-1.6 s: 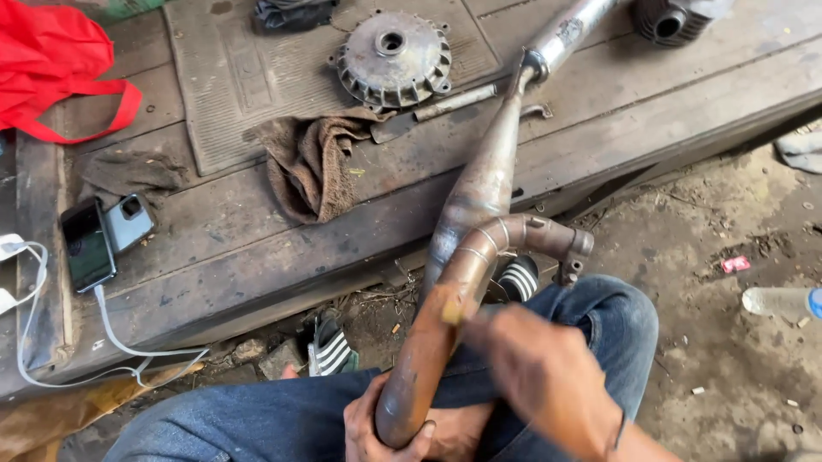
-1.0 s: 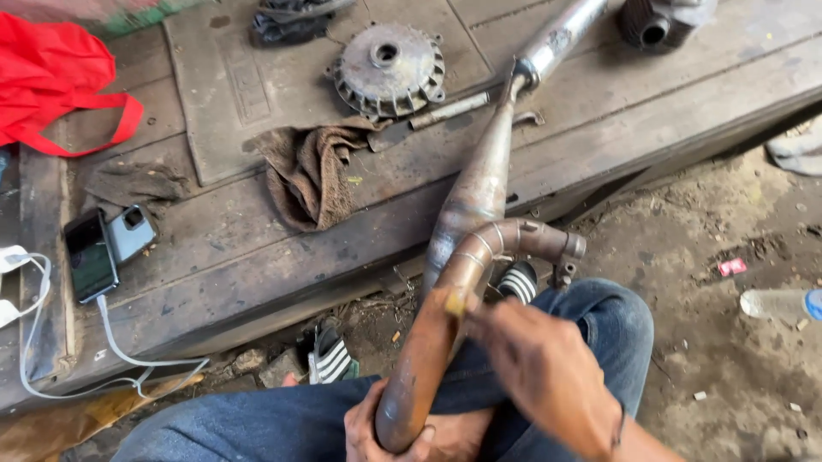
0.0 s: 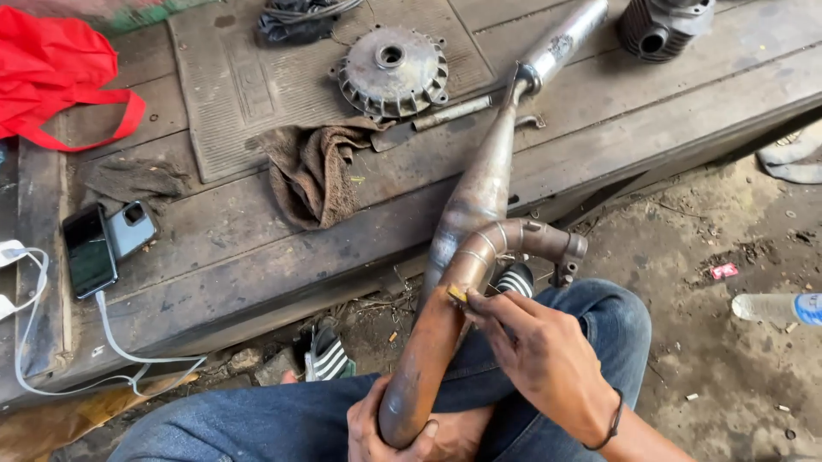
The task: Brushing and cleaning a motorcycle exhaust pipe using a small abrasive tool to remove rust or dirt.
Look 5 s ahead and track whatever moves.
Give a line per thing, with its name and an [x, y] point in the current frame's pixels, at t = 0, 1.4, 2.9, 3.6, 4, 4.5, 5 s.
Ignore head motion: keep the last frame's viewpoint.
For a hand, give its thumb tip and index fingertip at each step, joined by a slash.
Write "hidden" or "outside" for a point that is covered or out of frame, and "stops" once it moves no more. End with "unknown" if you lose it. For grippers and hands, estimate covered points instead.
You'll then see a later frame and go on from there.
small yellow wire brush: [460, 296] [435, 331] [442, 356] [480, 293] [437, 378] [447, 367] [453, 340]
left hand: [432, 419]/[381, 385] [438, 426]/[398, 374] [437, 428]/[391, 370] [428, 418]/[376, 380] [428, 417]/[378, 384] stops
right hand: [481, 322]/[470, 301] [460, 359]/[447, 338] [452, 372]/[450, 364] [487, 308]/[484, 305] [456, 390]/[452, 371] [459, 423]/[453, 377] [466, 353]/[465, 331]

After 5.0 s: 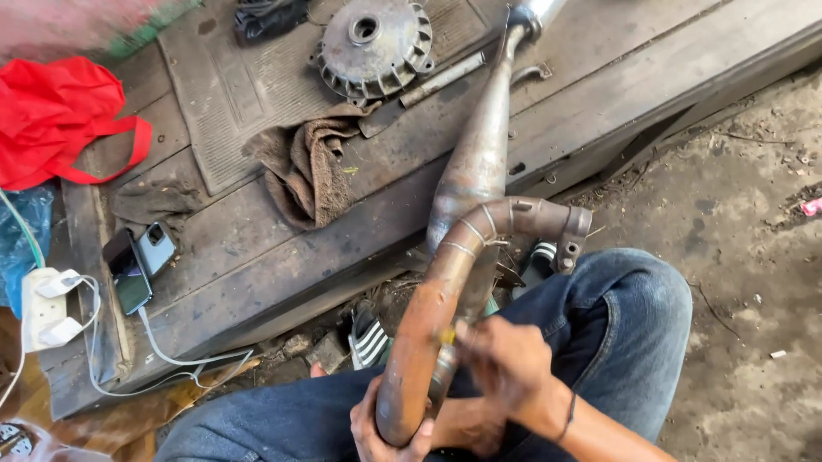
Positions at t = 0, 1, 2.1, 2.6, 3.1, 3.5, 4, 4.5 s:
rusty metal motorcycle exhaust pipe: [466, 200] [459, 202] [503, 238] [494, 249] [476, 247] [452, 293] [461, 224] [456, 249]
small yellow wire brush: [448, 336] [515, 264] [510, 289] [508, 301] [512, 295] [496, 290] [505, 291] [503, 285]
left hand: [427, 417]/[377, 389] [443, 379]/[405, 316] [494, 314]/[445, 290] [454, 445]/[387, 378] [483, 302]/[440, 294] [438, 391]/[435, 369] [462, 286]/[437, 258] [462, 305]/[429, 283]
right hand: [465, 348]/[458, 327] [515, 282]/[524, 272] [511, 299]/[513, 279] [510, 322]/[513, 296] [517, 310]/[515, 289] [499, 310]/[504, 287] [508, 307]/[508, 288] [506, 301]/[506, 283]

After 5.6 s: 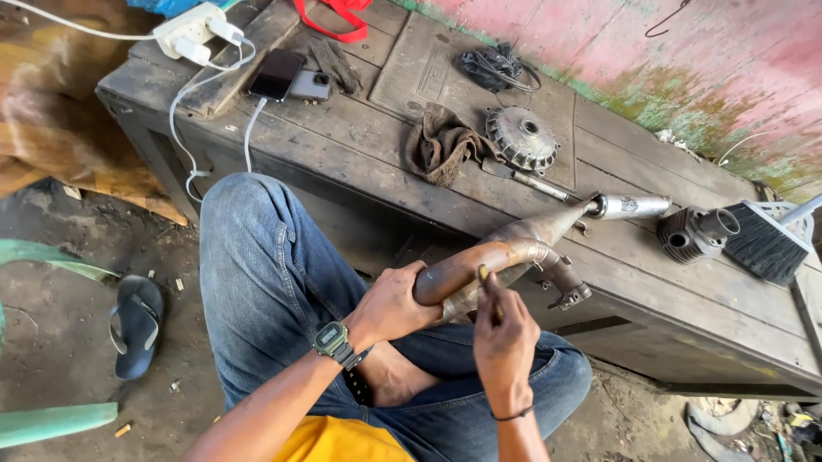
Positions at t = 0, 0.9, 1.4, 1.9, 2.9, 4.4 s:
small yellow wire brush: [485, 276] [452, 298] [476, 283] [496, 269] [466, 272] [448, 274]
right hand: [480, 295]/[486, 285] [452, 322]/[443, 297] [470, 299]/[469, 282] [491, 292]/[489, 274] [470, 296]/[469, 288] [456, 301]/[457, 276]

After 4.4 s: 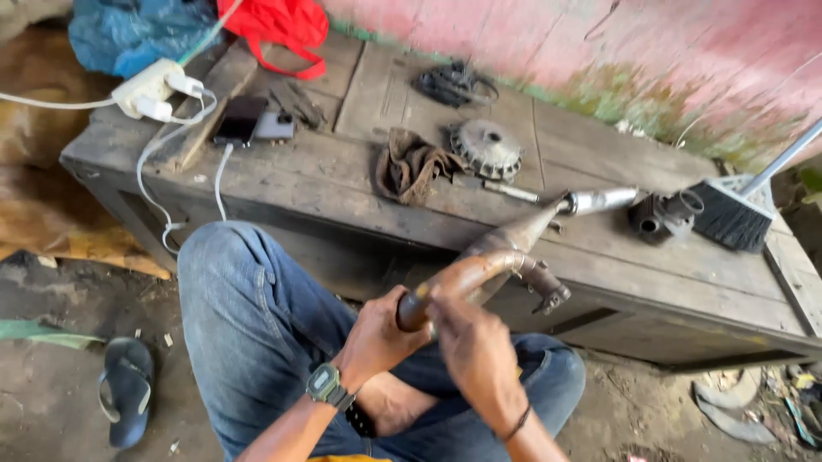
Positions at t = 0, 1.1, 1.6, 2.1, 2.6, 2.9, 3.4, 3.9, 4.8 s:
rusty metal motorcycle exhaust pipe: [491, 250] [498, 247] [494, 251] [491, 249] [496, 246] [493, 249] [493, 247] [494, 250] [512, 248]
small yellow wire brush: [424, 293] [441, 290] [461, 267] [472, 273] [428, 290] [410, 300] [445, 277] [490, 261] [465, 266]
right hand: [435, 317]/[433, 293] [446, 314]/[442, 296] [469, 287]/[468, 279] [472, 293]/[468, 288] [437, 311]/[435, 291] [421, 321]/[427, 322] [455, 297]/[450, 284] [503, 279]/[488, 283] [475, 281]/[469, 268]

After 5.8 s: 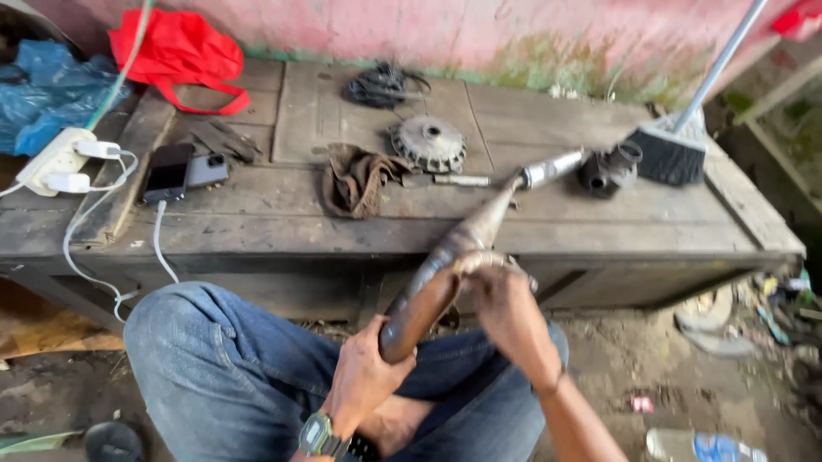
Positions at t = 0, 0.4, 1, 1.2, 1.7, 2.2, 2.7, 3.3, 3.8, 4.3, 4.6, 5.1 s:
rusty metal motorcycle exhaust pipe: [460, 248] [457, 258] [459, 262] [458, 260] [468, 259] [468, 253] [467, 255] [475, 256] [479, 257] [487, 259] stops
small yellow wire brush: [459, 269] [438, 304] [459, 311] [451, 323] [445, 319] [467, 307] [469, 304] [457, 324] [484, 312] [476, 331] [462, 338] [431, 361]
left hand: [415, 353]/[392, 321] [416, 378]/[406, 350] [423, 384]/[403, 350] [423, 382]/[404, 352] [420, 382]/[406, 348] [422, 382]/[407, 350] [424, 384]/[407, 348] [427, 381]/[411, 348] [430, 377]/[410, 345] [435, 378]/[416, 355] [434, 380]/[416, 352] [442, 382]/[416, 350]
right hand: [478, 284]/[465, 287] [455, 322]/[445, 306] [472, 325]/[472, 336] [458, 339]/[454, 334] [458, 333]/[449, 336] [477, 321]/[468, 329] [483, 322]/[474, 318] [470, 346]/[458, 337] [487, 329]/[482, 319] [487, 350]/[477, 340] [483, 361]/[467, 352] [449, 395]/[442, 362]

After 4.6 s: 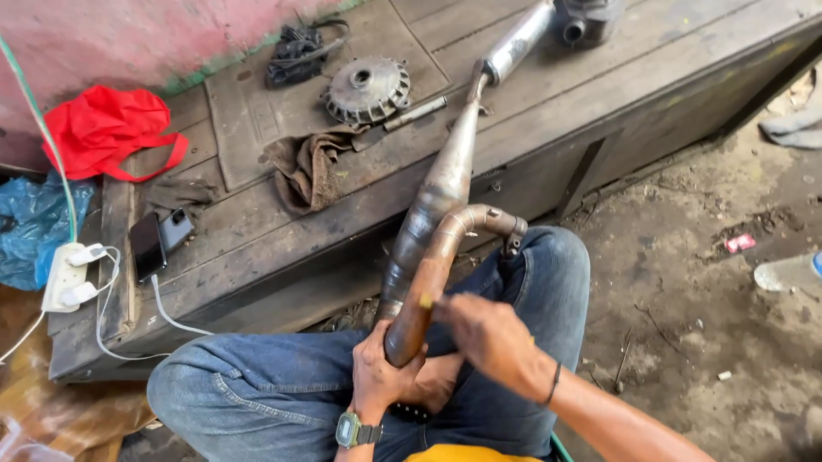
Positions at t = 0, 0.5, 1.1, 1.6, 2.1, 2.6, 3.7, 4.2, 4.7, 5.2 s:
rusty metal motorcycle exhaust pipe: [438, 200] [435, 199] [437, 199] [434, 199] [422, 206] [419, 207] [424, 208] stops
small yellow wire brush: [428, 303] [405, 337] [425, 307] [410, 300] [390, 305] [395, 267] [425, 262] [417, 288] [416, 301] [417, 281]
right hand: [458, 318]/[438, 314] [436, 363]/[417, 333] [443, 321]/[451, 330] [431, 311]/[418, 300] [418, 313]/[410, 320] [419, 272]/[412, 275] [444, 277]/[449, 277] [445, 300]/[428, 300] [427, 316]/[423, 304] [435, 294]/[440, 307]

